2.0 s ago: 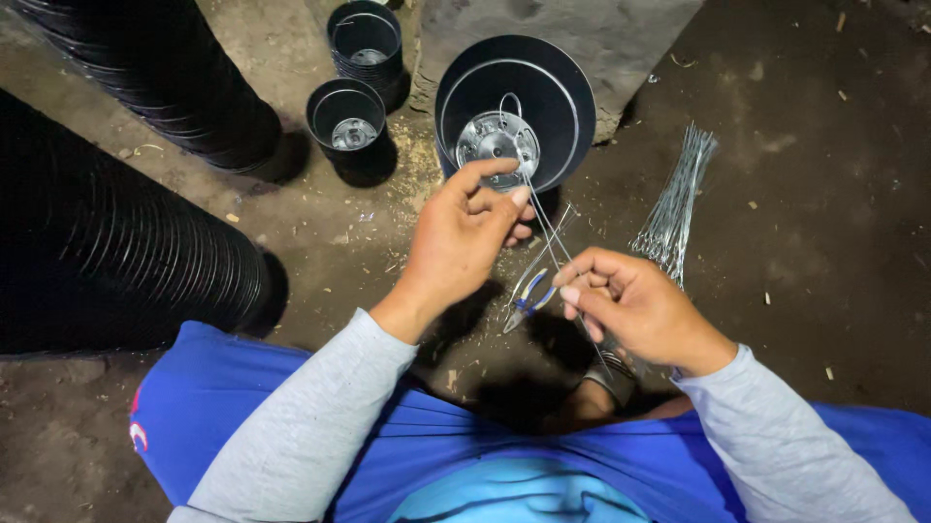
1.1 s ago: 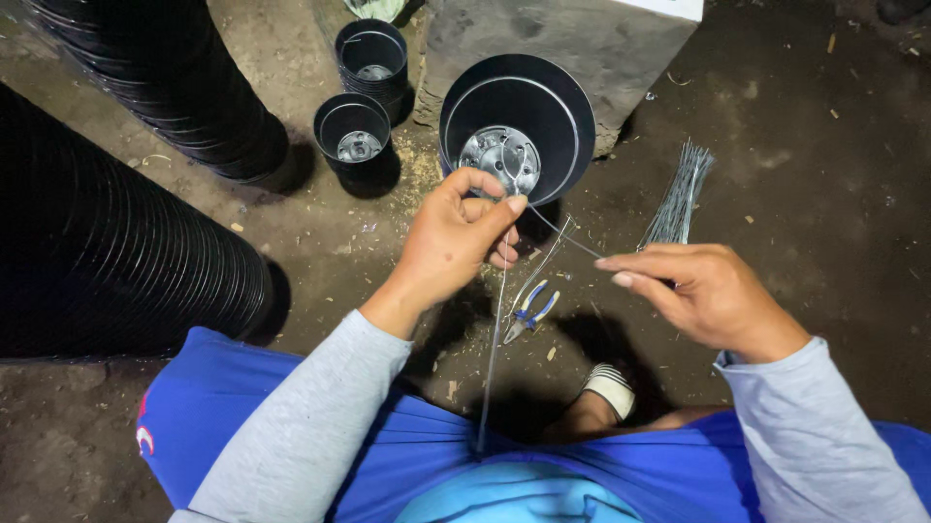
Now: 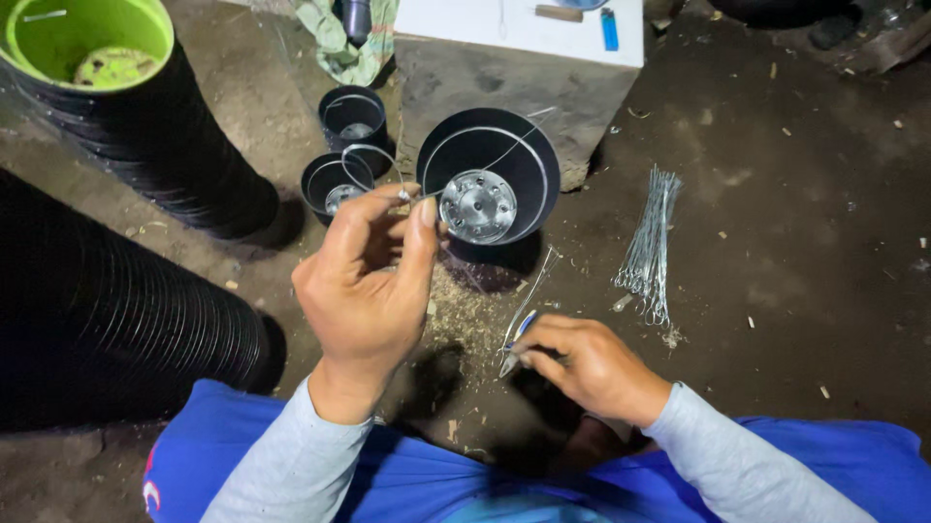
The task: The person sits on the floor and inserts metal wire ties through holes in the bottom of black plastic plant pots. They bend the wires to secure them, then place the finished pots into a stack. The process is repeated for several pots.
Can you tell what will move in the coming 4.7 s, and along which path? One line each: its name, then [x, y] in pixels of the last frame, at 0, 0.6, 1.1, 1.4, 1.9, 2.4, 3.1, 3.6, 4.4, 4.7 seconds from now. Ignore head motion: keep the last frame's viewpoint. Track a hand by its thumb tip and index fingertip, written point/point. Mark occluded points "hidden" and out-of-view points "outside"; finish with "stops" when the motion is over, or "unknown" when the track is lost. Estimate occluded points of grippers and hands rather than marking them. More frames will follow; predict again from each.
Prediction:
three-strand metal wire hanger: [465, 182] [679, 114] [724, 106] [702, 117] [698, 98] [667, 111] [649, 86] [595, 104] [599, 96] [594, 96]
large black plastic plant pot: [487, 177] [487, 177] [487, 177] [491, 179] [486, 178] [483, 171] [528, 213] [539, 248] [525, 241] [512, 228]
left hand: [434, 209]/[415, 186] [512, 273]/[513, 238] [479, 247]/[498, 236] [497, 260]/[523, 234] [506, 245]/[502, 240] [501, 237]/[504, 229] [501, 187]/[500, 177] [515, 210]/[525, 201] [527, 216]/[531, 199] [548, 232]/[553, 207]
right hand: [523, 362]/[518, 350] [589, 271]/[582, 259] [620, 257]/[616, 246] [607, 267]/[600, 258] [603, 270]/[597, 262] [595, 257]/[590, 246] [569, 221]/[572, 196] [556, 225]/[557, 198] [563, 224]/[563, 198] [571, 230]/[567, 203]

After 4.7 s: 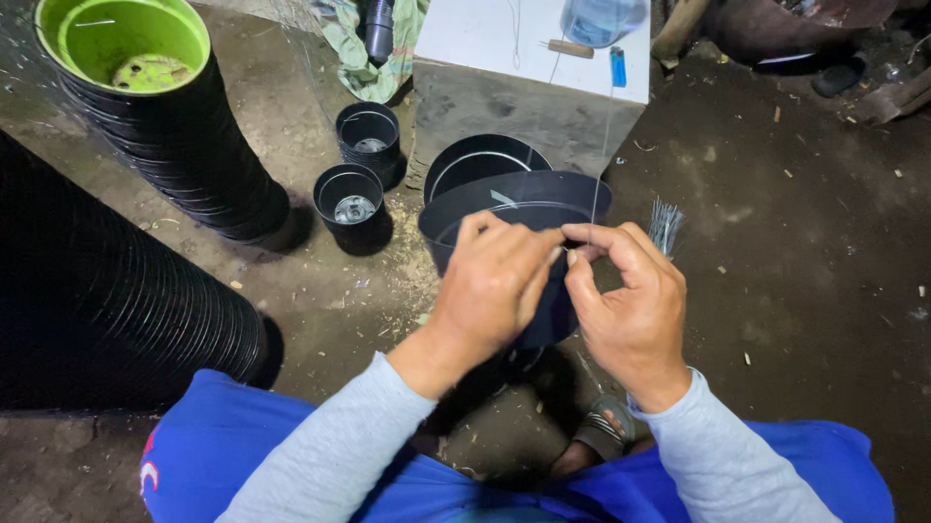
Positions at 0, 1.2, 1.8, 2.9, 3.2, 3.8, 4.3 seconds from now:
three-strand metal wire hanger: [605, 131] [615, 114] [631, 199] [657, 122] [551, 102] [611, 98] [650, 85]
large black plastic plant pot: [519, 250] [526, 269] [514, 167] [523, 184] [516, 179] stops
left hand: [554, 255]/[560, 232] [582, 279]/[579, 264] [542, 266]/[540, 251] [544, 261]/[546, 240] [542, 240]/[532, 236] [548, 254]/[549, 239] [537, 250]/[534, 236]
right hand: [576, 256]/[573, 229] [583, 280]/[591, 261] [549, 259]/[556, 248] [554, 256]/[560, 249] [549, 264]/[553, 256] [535, 255]/[558, 249] [533, 275]/[533, 254]

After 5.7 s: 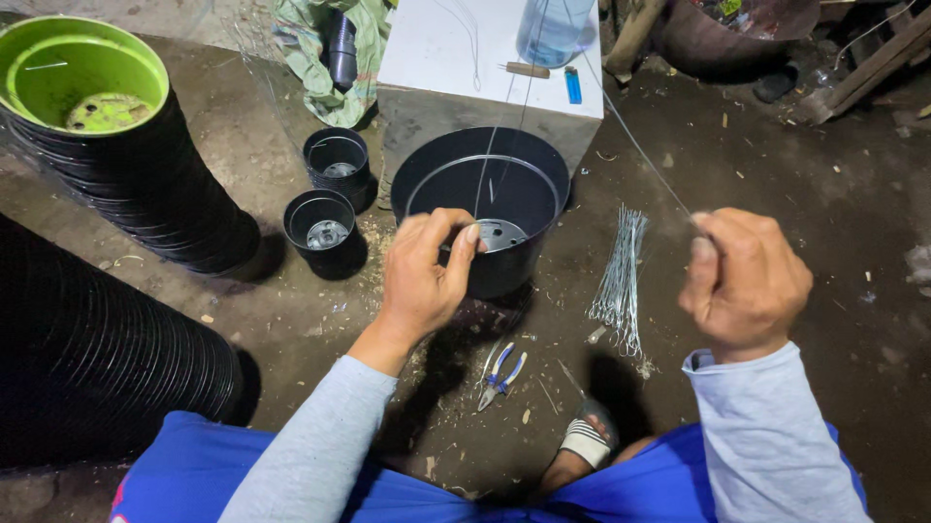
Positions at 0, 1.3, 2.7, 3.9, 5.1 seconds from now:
three-strand metal wire hanger: [545, 80] [455, 99] [438, 91] [478, 89] [491, 105]
large black plastic plant pot: [482, 203] [465, 218] [481, 265] [479, 178] [472, 193]
left hand: [474, 229]/[471, 228] [514, 293]/[507, 263] [461, 246]/[457, 237] [488, 273]/[491, 252] [499, 263]/[496, 239]
right hand: [697, 228]/[701, 218] [527, 253]/[527, 246] [529, 227]/[531, 218] [509, 264]/[526, 254] [508, 256]/[509, 248]

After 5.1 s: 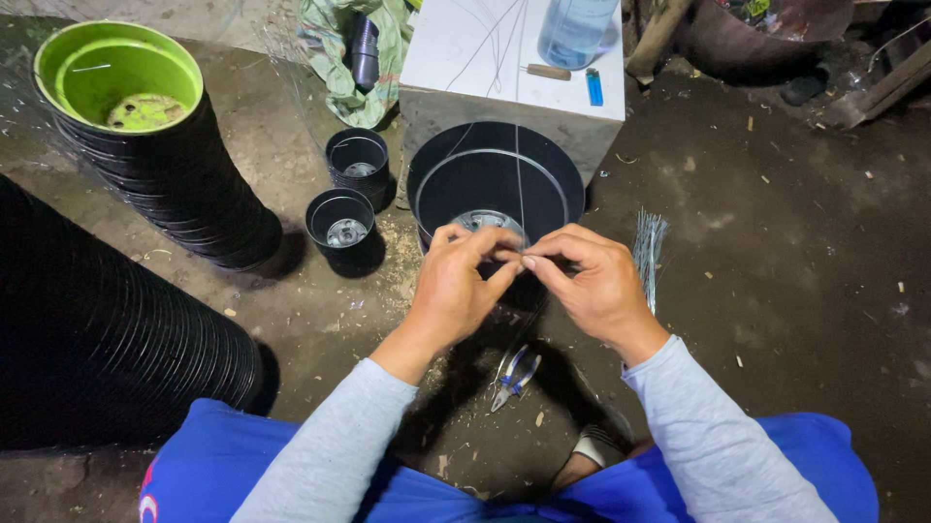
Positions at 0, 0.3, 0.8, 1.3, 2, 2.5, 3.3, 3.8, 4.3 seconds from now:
three-strand metal wire hanger: [516, 109] [517, 110] [526, 111] [509, 105] [482, 106] [387, 34] outside outside hidden
large black plastic plant pot: [495, 196] [489, 197] [489, 196] [487, 195] [502, 201] [515, 153] outside outside outside
left hand: [519, 267]/[517, 242] [526, 249]/[521, 242] [531, 245]/[525, 231] [521, 254]/[516, 247] [494, 249]/[489, 241] [382, 208]/[350, 184] outside outside unknown
right hand: [528, 260]/[530, 252] [531, 265]/[532, 256] [524, 269]/[535, 262] [516, 272]/[520, 261] [529, 282]/[533, 231] [547, 251]/[545, 230] outside outside [465, 366]/[430, 352]

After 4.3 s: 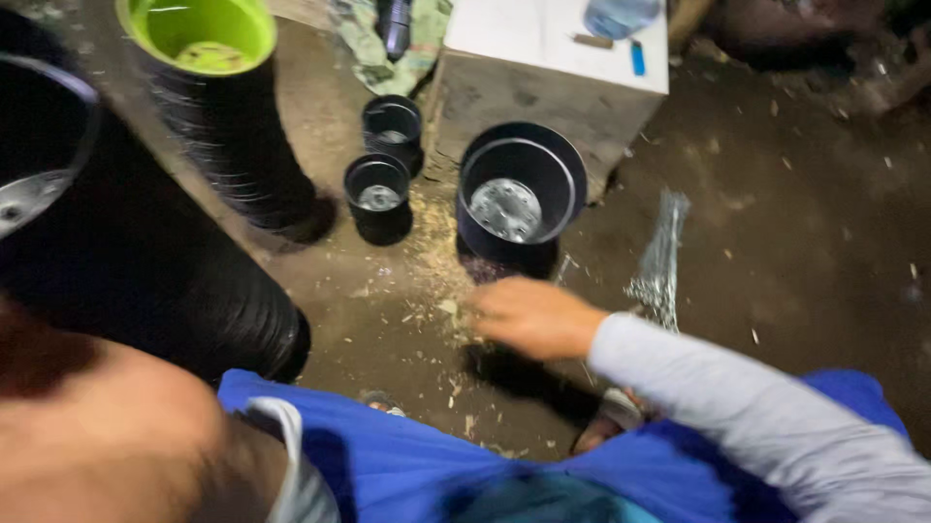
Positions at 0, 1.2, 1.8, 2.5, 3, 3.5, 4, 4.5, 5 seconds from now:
three-strand metal wire hanger: hidden [573, 306] [573, 306] [573, 306] [576, 301] [643, 271] [616, 265] [570, 264] [596, 268]
right hand: [504, 335]/[470, 320] [668, 322]/[668, 286] [674, 343]/[671, 300] [712, 349]/[709, 309] [697, 341]/[691, 301] [668, 314]/[662, 281] [602, 283]/[594, 270] [579, 296]/[561, 283] [594, 288]/[571, 295]

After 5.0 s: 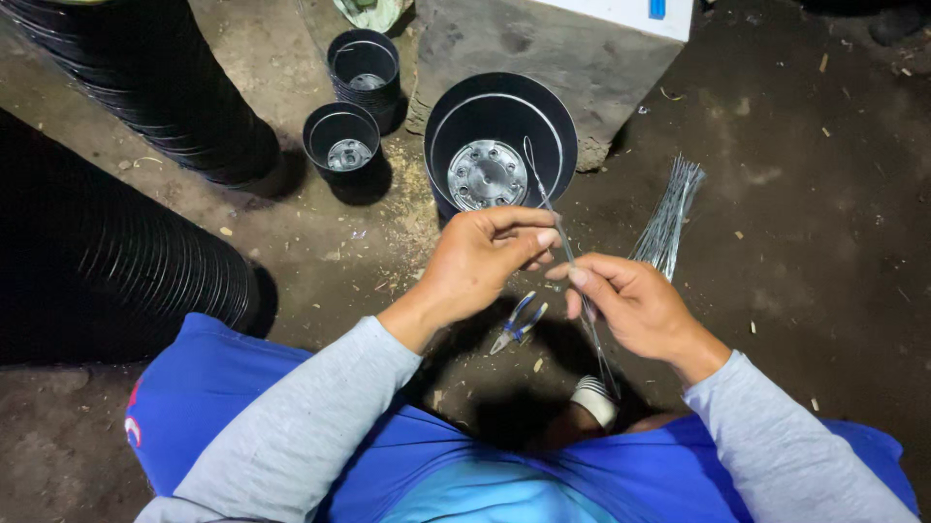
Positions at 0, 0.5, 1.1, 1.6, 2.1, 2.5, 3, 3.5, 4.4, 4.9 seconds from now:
three-strand metal wire hanger: [570, 259] [569, 282] [574, 287] [578, 284] [555, 269] [550, 260] [554, 271] [555, 269] [541, 257] [549, 261]
left hand: [545, 234]/[553, 217] [551, 243]/[560, 231] [548, 241]/[564, 233] [545, 239]/[561, 218] [522, 217]/[525, 207] [519, 218]/[524, 202] [531, 231]/[535, 210] [538, 236]/[543, 230] [527, 229]/[541, 216] [519, 231]/[545, 218]
right hand: [574, 275]/[549, 279] [570, 285]/[565, 289] [587, 284]/[583, 292] [594, 279]/[591, 268] [576, 301]/[582, 286] [584, 295]/[578, 282] [579, 309]/[570, 301] [578, 307]/[573, 320] [602, 325]/[599, 341] [638, 342]/[639, 363]

